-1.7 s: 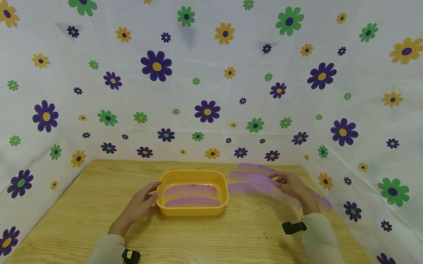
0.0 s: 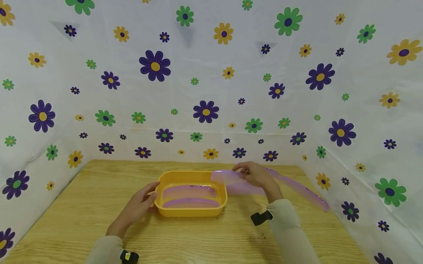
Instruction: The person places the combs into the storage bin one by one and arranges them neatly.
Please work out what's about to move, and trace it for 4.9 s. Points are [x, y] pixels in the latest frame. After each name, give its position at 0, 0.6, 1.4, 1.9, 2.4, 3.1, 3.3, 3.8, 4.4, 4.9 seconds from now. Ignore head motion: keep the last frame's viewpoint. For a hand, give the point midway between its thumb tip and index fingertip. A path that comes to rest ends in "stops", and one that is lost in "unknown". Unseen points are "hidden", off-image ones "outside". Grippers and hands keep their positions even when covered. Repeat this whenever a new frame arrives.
translucent purple comb: [237, 180] [226, 181] [215, 183] [206, 186] [199, 188] [192, 191] [191, 193] [190, 196] [190, 199] [190, 201]
right hand: [238, 172] [229, 173] [219, 177] [211, 179] [202, 180] [197, 183] [196, 185] [193, 188] [192, 191] [192, 194]

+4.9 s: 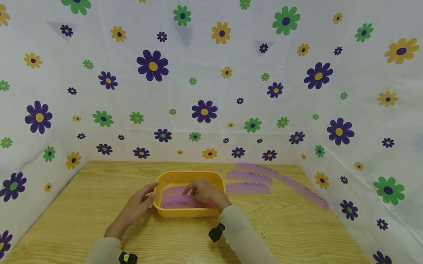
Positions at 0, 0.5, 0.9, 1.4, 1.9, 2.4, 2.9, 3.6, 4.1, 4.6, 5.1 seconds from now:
right hand: [191, 195] [191, 196] [191, 196] [193, 193] [208, 183] [226, 178] [237, 181] [243, 182] [243, 183] [243, 184] [243, 188]

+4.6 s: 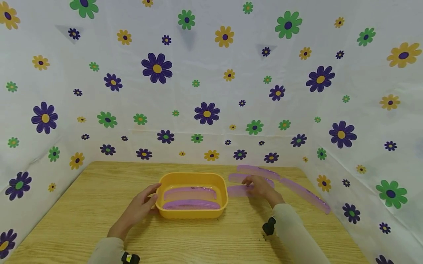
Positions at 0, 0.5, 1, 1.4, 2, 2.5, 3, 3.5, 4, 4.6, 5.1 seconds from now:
translucent purple comb: [247, 191] [249, 193] [250, 194] [250, 193] [250, 189] [250, 186] [249, 181] [250, 175] [244, 173] [233, 173] [224, 175]
right hand: [245, 186] [245, 190] [245, 192] [247, 188] [246, 183] [247, 179] [247, 175] [247, 170] [241, 166] [230, 165] [220, 167]

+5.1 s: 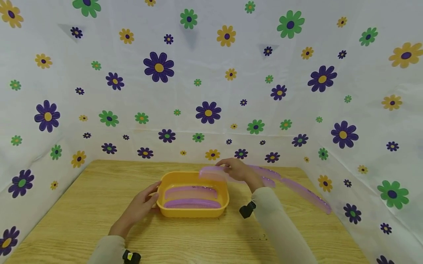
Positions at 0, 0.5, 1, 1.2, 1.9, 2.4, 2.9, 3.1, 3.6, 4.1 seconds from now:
translucent purple comb: [225, 174] [217, 175] [210, 177] [208, 177] [202, 179] [195, 182] [193, 187] [192, 188] stops
right hand: [221, 167] [214, 168] [208, 170] [206, 170] [200, 172] [194, 174] [191, 179] [192, 180] stops

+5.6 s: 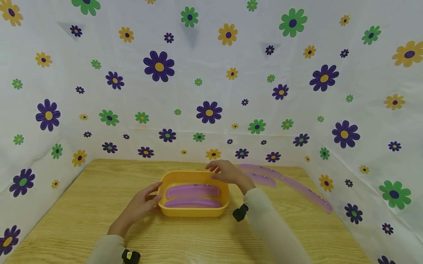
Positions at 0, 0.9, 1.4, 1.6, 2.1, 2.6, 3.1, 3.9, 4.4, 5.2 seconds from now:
right hand: [210, 172] [233, 173] [242, 175] [246, 174] [251, 175] [252, 176] [253, 179] [254, 180] [255, 178] [250, 171]

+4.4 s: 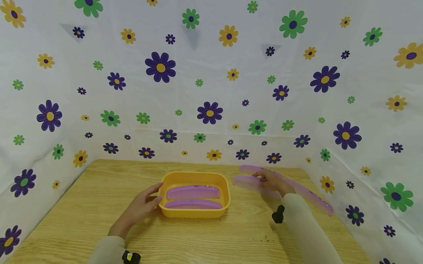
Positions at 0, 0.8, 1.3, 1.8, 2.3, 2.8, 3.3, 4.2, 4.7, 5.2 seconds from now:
translucent purple comb: [256, 183] [254, 178] [250, 172] [240, 169] [228, 170] [220, 174] [212, 179] [200, 185] [194, 190] [192, 195]
right hand: [256, 179] [251, 172] [248, 167] [237, 165] [226, 166] [219, 169] [211, 173] [201, 179] [196, 183] [194, 189]

